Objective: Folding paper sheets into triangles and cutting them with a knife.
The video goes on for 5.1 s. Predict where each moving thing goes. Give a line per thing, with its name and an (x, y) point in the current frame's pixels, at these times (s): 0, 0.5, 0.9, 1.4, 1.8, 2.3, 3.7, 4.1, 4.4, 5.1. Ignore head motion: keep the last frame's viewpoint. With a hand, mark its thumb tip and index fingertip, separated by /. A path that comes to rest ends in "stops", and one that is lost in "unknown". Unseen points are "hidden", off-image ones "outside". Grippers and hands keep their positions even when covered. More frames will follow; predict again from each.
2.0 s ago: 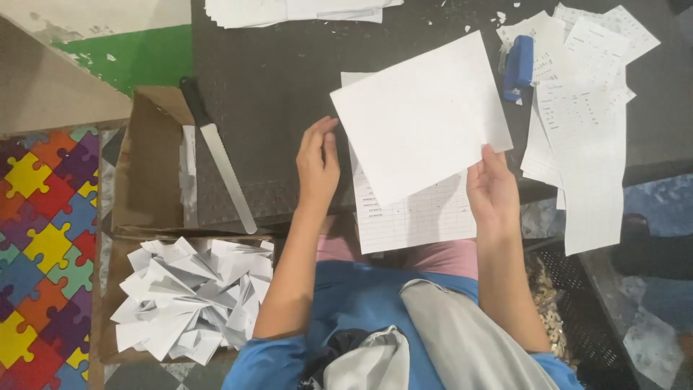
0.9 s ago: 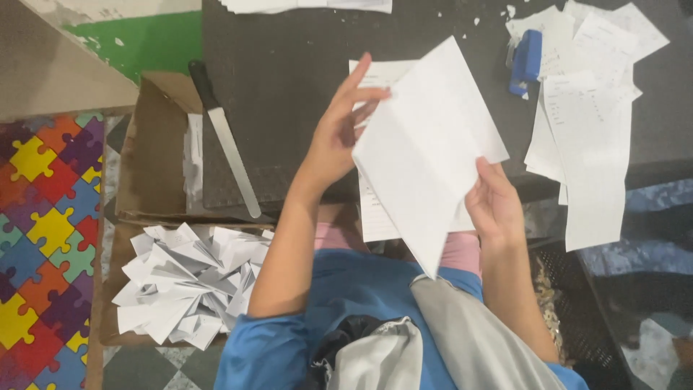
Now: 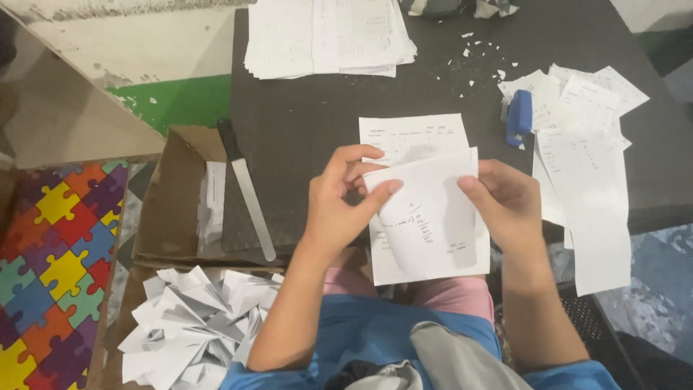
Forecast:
small white paper with handwriting: (428, 212) (415, 174) (417, 154) (460, 161) (507, 198) (549, 215) (458, 171) (438, 168) (432, 182) (433, 182)
left hand: (392, 187)/(375, 159) (380, 139)/(379, 133) (374, 107)/(386, 109) (422, 117)/(428, 116) (474, 143)/(479, 143) (486, 186)/(486, 177) (430, 170)/(426, 151) (411, 170)/(415, 157) (426, 167)/(420, 140) (424, 172)/(418, 145)
right hand: (455, 177)/(457, 170) (449, 121)/(444, 125) (465, 110)/(456, 114) (510, 117)/(494, 125) (566, 157)/(549, 157) (594, 200)/(576, 199) (495, 126)/(483, 134) (466, 131)/(463, 127) (453, 143)/(450, 140) (452, 191)/(465, 175)

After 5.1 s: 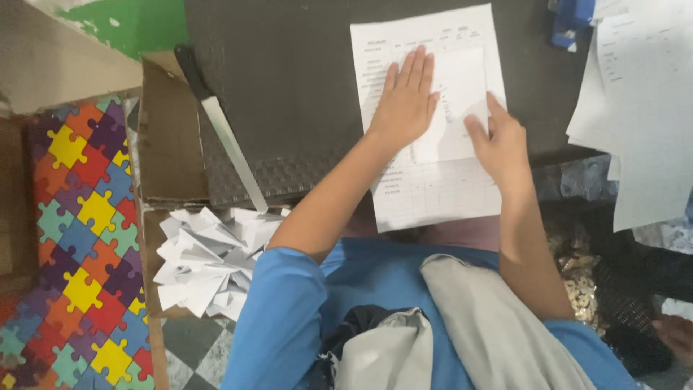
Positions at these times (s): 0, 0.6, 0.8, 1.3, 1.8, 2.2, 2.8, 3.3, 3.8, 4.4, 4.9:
small white paper with handwriting: (448, 106) (454, 108) (440, 120) (430, 116) (438, 114) (434, 108) (435, 107) (437, 106) (435, 108) (436, 108) (444, 104)
left hand: (437, 93)/(430, 56) (430, 95)/(429, 74) (432, 94)/(429, 77) (401, 94)/(417, 78) (416, 107)/(414, 74) (419, 107)/(413, 78) (419, 108)/(410, 71) (420, 108)/(410, 70) (409, 98)/(411, 70) (418, 97)/(411, 71) (422, 101)/(418, 70)
right hand: (471, 118)/(491, 94) (481, 62)/(468, 51) (454, 85)/(440, 73) (444, 105)/(430, 94) (457, 82)/(438, 74) (435, 114)/(425, 112) (436, 117)/(426, 116) (436, 117)/(425, 116) (436, 118)/(426, 116) (435, 123)/(424, 119) (447, 136)/(427, 112)

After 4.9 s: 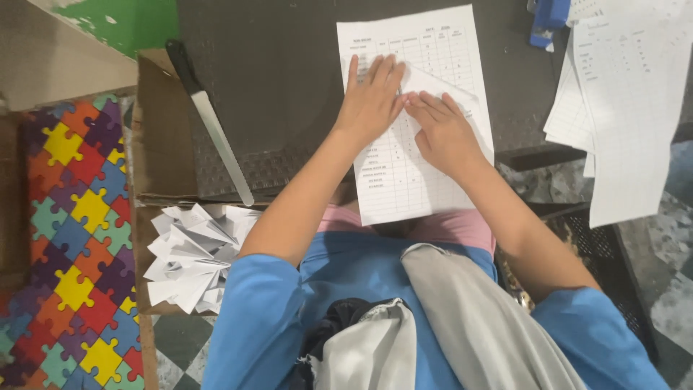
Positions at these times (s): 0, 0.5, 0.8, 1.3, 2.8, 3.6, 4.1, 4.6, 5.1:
small white paper with handwriting: (424, 97) (425, 98) (432, 106) (426, 107) (397, 98) (402, 106) (412, 110) (402, 104) (406, 102)
left hand: (404, 95)/(401, 65) (407, 95)/(402, 65) (406, 96)/(400, 64) (402, 97)/(399, 72) (385, 54)/(383, 63) (381, 66)/(384, 47) (465, 39)/(463, 14) (457, 28)/(456, 3) (448, 17)/outside
right hand: (428, 128)/(408, 105) (426, 109)/(440, 78) (463, 95)/(473, 102) (454, 92)/(452, 81) (405, 126)/(399, 116) (410, 135)/(401, 115) (391, 147)/(401, 113) stops

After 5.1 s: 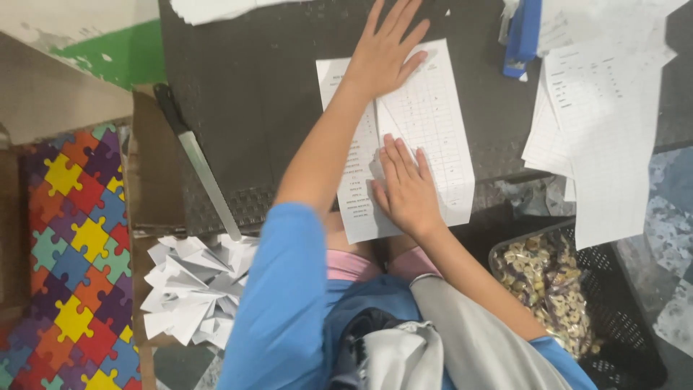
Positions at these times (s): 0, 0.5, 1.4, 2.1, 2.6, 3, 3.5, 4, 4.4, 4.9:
small white paper with handwriting: (390, 132) (395, 151) (403, 166) (199, 297) (233, 273) hidden hidden hidden hidden hidden
left hand: (425, 51)/(426, 19) (390, 123)/(392, 93) (383, 133)/(370, 127) (213, 314)/(207, 315) (252, 276)/(227, 279) (117, 236)/(73, 236) (329, 159)/(331, 135) (351, 173)/(354, 149) (313, 203)/(315, 211) (389, 321)/(394, 321)
right hand: (375, 181)/(383, 147) (409, 155)/(433, 100) (432, 130)/(442, 97) unknown

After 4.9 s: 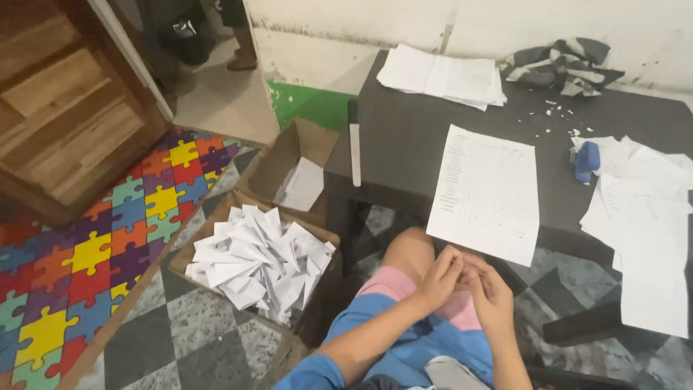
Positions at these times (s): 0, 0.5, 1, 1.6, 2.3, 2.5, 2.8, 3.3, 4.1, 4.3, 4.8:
white sheet with printed table: (487, 191) (487, 191) (487, 191) (487, 191) (482, 212) (493, 190) (481, 182) stops
left hand: (460, 260)/(459, 271) (479, 286)/(474, 282) (479, 284)/(482, 280) (446, 189)/(465, 177) (432, 203)/(448, 195) (443, 180)/(439, 185) (443, 169)/(438, 175) (449, 160)/(443, 166) (442, 173)/(443, 163) (444, 171)/(444, 167) (447, 165)/(448, 161)
right hand: (472, 276)/(465, 262) (480, 286)/(479, 278) (485, 280)/(489, 282) (620, 198)/(628, 204) (541, 233)/(536, 222) (544, 208)/(550, 222) (532, 193)/(535, 198) (533, 190)/(534, 185) (532, 185)/(529, 177) stops

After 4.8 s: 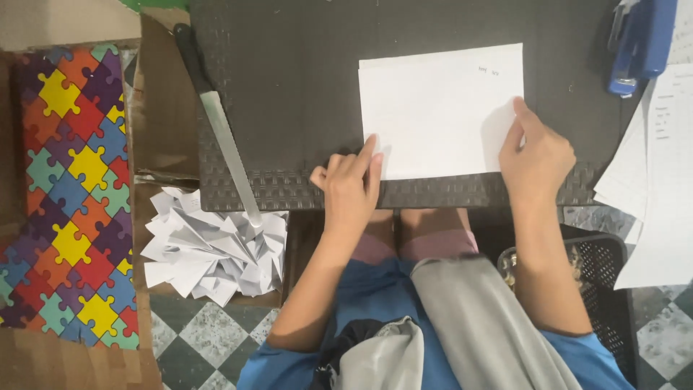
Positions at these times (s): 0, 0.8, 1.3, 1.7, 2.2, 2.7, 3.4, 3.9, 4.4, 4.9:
white sheet with printed table: (442, 113) (439, 107) (442, 109) (436, 114) (437, 111) (438, 106) (442, 122) (479, 179) (476, 153) (470, 152)
left hand: (376, 159)/(377, 143) (369, 164)/(371, 160) (370, 158)/(375, 151) (372, 157)/(375, 145) (370, 171)/(381, 147) (367, 168)/(379, 145) (375, 174)/(384, 153) (404, 220)/(417, 212) (422, 193)/(408, 180) (407, 203)/(406, 192)
right hand: (525, 123)/(518, 103) (521, 122)/(521, 108) (525, 123)/(521, 98) (528, 125)/(521, 102) (523, 126)/(522, 109) (529, 120)/(526, 105) (483, 211)/(510, 165) (459, 287)/(481, 232) (525, 191)/(527, 191) (523, 204)/(533, 194)

